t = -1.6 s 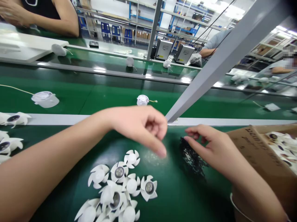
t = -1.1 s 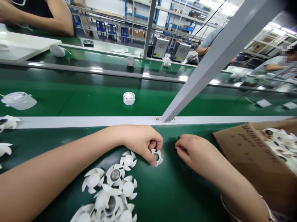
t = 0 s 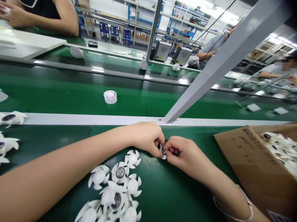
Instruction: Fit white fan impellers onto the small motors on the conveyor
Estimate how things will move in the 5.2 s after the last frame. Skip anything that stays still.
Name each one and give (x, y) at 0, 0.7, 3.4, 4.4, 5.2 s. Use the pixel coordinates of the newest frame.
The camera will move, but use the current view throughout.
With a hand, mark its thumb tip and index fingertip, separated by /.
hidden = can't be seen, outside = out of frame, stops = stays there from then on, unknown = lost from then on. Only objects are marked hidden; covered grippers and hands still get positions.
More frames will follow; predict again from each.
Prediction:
white fan impeller: (163, 151) (164, 150) (11, 147) stops
bunch of white fan impellers: hidden hidden hidden (296, 177) (285, 158)
left hand: (161, 157)/(159, 151) (160, 154)/(160, 149) outside/(34, 191) outside (296, 177)/(289, 139)
right hand: (169, 153)/(168, 156) (180, 146)/(172, 146) unknown

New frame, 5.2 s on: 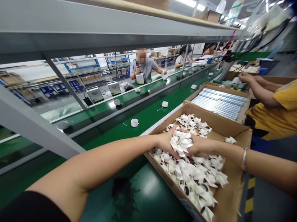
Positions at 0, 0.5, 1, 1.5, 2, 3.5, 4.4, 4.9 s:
bunch of white fan impellers: (181, 142) (182, 135) (157, 127) outside outside outside stops
white fan impeller: hidden hidden hidden hidden hidden (71, 201) (72, 205) (67, 209)
left hand: (179, 162)/(178, 126) (181, 152)/(183, 127) (151, 162)/(153, 116) outside outside (67, 207)/(77, 194) (67, 215)/(75, 199) (63, 218)/(70, 202)
right hand: (187, 154)/(179, 132) (186, 148)/(178, 129) (152, 158)/(147, 118) outside outside outside/(106, 202) (103, 205)/(103, 212) (74, 204)/(75, 208)

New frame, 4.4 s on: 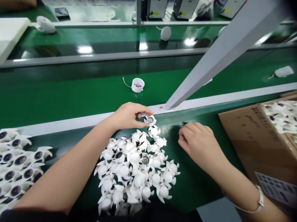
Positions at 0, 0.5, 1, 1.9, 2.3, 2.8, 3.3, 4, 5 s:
white motor housing with wire: (137, 85) (137, 85) (137, 85) (160, 117) (146, 119) (127, 97) outside stops
white fan impeller: (150, 120) (147, 120) (148, 120) (144, 119) hidden hidden hidden hidden hidden
white fan impeller: hidden hidden hidden hidden hidden hidden (155, 138) hidden (139, 120)
left hand: (147, 124)/(152, 116) (144, 125)/(149, 117) (145, 125)/(148, 116) (139, 122)/(146, 113) (145, 116)/(143, 114) (125, 95)/(127, 92) (153, 137)/(158, 137) (146, 127)/(146, 129) (142, 129)/(144, 114)
right hand: (182, 135)/(182, 139) (152, 120)/(153, 123) (151, 119)/(149, 119) (153, 125)/(155, 115) (148, 124)/(146, 121) (168, 111)/(164, 102) (177, 135)/(176, 137) (159, 125)/(158, 128) (145, 123)/(144, 123)

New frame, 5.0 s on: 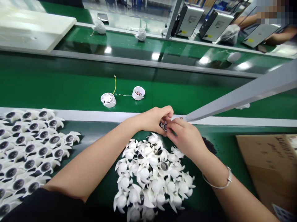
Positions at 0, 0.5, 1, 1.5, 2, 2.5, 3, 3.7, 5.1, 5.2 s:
white motor housing with wire: (138, 93) (138, 93) (184, 109) (170, 126) (172, 130) (109, 102) stops
white motor housing with wire: (243, 106) (243, 106) (243, 106) (243, 106) (243, 106) (243, 106) (243, 106) (243, 106) (169, 130) (169, 130)
white fan impeller: hidden hidden hidden hidden (153, 140) (157, 143) (168, 130) (168, 130) hidden hidden
left hand: (165, 134)/(170, 120) (167, 135)/(175, 120) (169, 135)/(176, 120) (174, 123)/(172, 119) (175, 125)/(167, 121) (157, 149)/(158, 140) (166, 134)/(170, 129) (167, 136)/(168, 131) (172, 131)/(161, 125) (172, 130)/(161, 124)
right hand: (168, 129)/(166, 129) (135, 100)/(140, 79) (185, 111)/(184, 94) (171, 133)/(171, 129) (171, 133)/(169, 129) (197, 161)/(190, 158) (190, 150)/(187, 153) (170, 131)/(170, 132) (172, 136)/(170, 133) (171, 136)/(169, 134)

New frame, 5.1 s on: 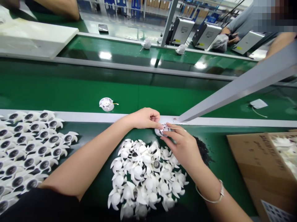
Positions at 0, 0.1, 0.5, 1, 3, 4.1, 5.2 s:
white motor housing with wire: (161, 129) (162, 129) (165, 131) (57, 104) stops
white motor housing with wire: (258, 104) (258, 104) (258, 104) (258, 104) hidden (164, 127) (163, 130)
white fan impeller: hidden hidden hidden (158, 138) (162, 129) hidden hidden
left hand: (164, 130)/(154, 125) (164, 129)/(155, 124) (163, 137)/(150, 131) (157, 137)/(156, 138) (162, 137)/(163, 122) (165, 127)/(163, 122) (165, 123)/(163, 122)
right hand: (164, 135)/(162, 132) (163, 135)/(162, 133) (164, 134)/(161, 131) (193, 149)/(189, 149) (213, 97)/(216, 96) (164, 133)/(162, 132) (162, 133)/(162, 131)

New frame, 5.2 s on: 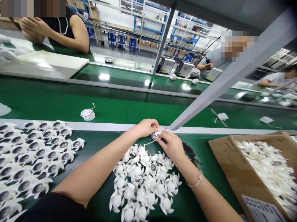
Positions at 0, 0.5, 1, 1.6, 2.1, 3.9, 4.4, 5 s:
white motor housing with wire: (157, 134) (160, 114) stops
white motor housing with wire: (222, 117) (222, 117) (222, 117) (222, 117) (222, 117) (153, 137) (152, 125) (151, 113)
white fan impeller: hidden (143, 150) (152, 143) (157, 137) (154, 136) hidden hidden hidden
left hand: (159, 131)/(158, 130) (144, 147)/(150, 140) (157, 140)/(153, 141) (156, 141)/(158, 136) (153, 139)/(157, 137) (153, 137)/(154, 132) unknown
right hand: (157, 138)/(157, 137) (176, 131)/(172, 124) (201, 147)/(198, 147) (190, 140)/(189, 143) (158, 137)/(157, 138) (156, 143)/(153, 141) unknown

